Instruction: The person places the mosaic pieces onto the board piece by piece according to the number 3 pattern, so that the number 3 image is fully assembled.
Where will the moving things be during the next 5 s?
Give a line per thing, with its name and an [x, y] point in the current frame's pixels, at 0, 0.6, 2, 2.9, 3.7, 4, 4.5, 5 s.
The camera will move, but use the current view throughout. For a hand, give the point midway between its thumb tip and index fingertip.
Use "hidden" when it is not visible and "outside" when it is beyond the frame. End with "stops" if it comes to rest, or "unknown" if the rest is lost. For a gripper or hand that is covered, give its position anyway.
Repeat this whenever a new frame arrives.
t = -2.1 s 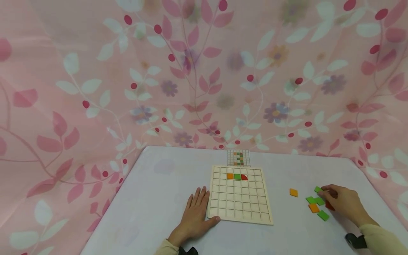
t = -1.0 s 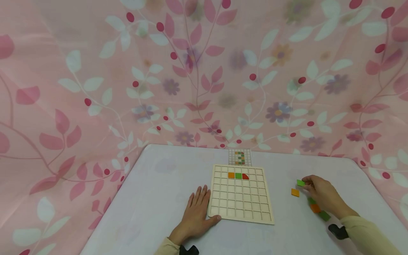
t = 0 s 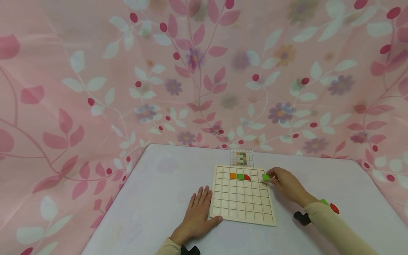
green square mosaic tile: [266, 177] [252, 178] [248, 184] stops
right hand: [268, 179] [253, 180] [250, 187] [249, 186] [264, 181] [282, 184] [300, 195] [299, 198]

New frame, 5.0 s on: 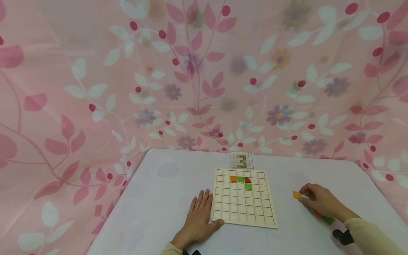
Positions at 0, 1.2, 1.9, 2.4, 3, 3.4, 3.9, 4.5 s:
orange square mosaic tile: [297, 195] [289, 188] [271, 186] [262, 188] [253, 192] [250, 194] stops
right hand: [299, 199] [291, 191] [273, 189] [264, 190] [254, 195] [251, 197] stops

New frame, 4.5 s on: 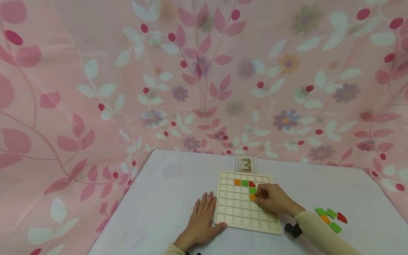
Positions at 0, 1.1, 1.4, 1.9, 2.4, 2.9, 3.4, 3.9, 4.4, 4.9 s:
right hand: [255, 201] [255, 199] [255, 199] [255, 199] [269, 194] [292, 200] [308, 210] [319, 213] [324, 215] [316, 211]

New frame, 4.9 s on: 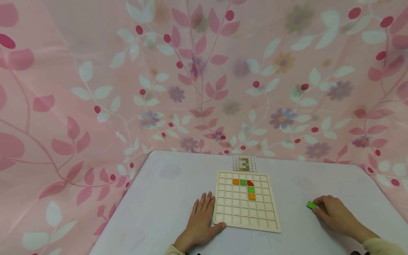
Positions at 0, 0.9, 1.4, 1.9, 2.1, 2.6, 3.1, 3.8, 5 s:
green square mosaic tile: [312, 205] [282, 198] [267, 194] [255, 191] [251, 191] [244, 195] stops
right hand: [314, 208] [284, 200] [268, 195] [256, 193] [253, 193] [245, 197] [244, 198] [242, 197] [246, 196]

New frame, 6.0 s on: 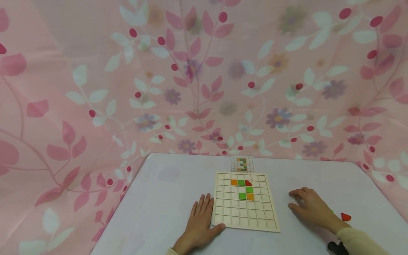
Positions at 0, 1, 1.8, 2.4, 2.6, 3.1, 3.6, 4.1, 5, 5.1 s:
green square mosaic tile: [329, 213] [329, 213] [332, 216] [331, 216] [330, 217] [329, 218] [326, 214] [309, 209] [279, 199] [276, 198]
right hand: [288, 202] [317, 214] [329, 219] [330, 221] [329, 221] [330, 221] [329, 218] [312, 212] [280, 201] [277, 200]

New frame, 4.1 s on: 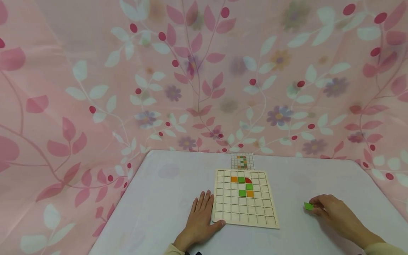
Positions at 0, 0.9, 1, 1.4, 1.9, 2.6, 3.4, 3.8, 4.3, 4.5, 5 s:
green square mosaic tile: [309, 206] [279, 196] [276, 195] [265, 193] [254, 196] [250, 200] stops
right hand: [311, 209] [280, 199] [277, 198] [266, 195] [254, 198] [251, 202] [251, 204] [251, 205] [253, 202] [263, 198] [300, 198]

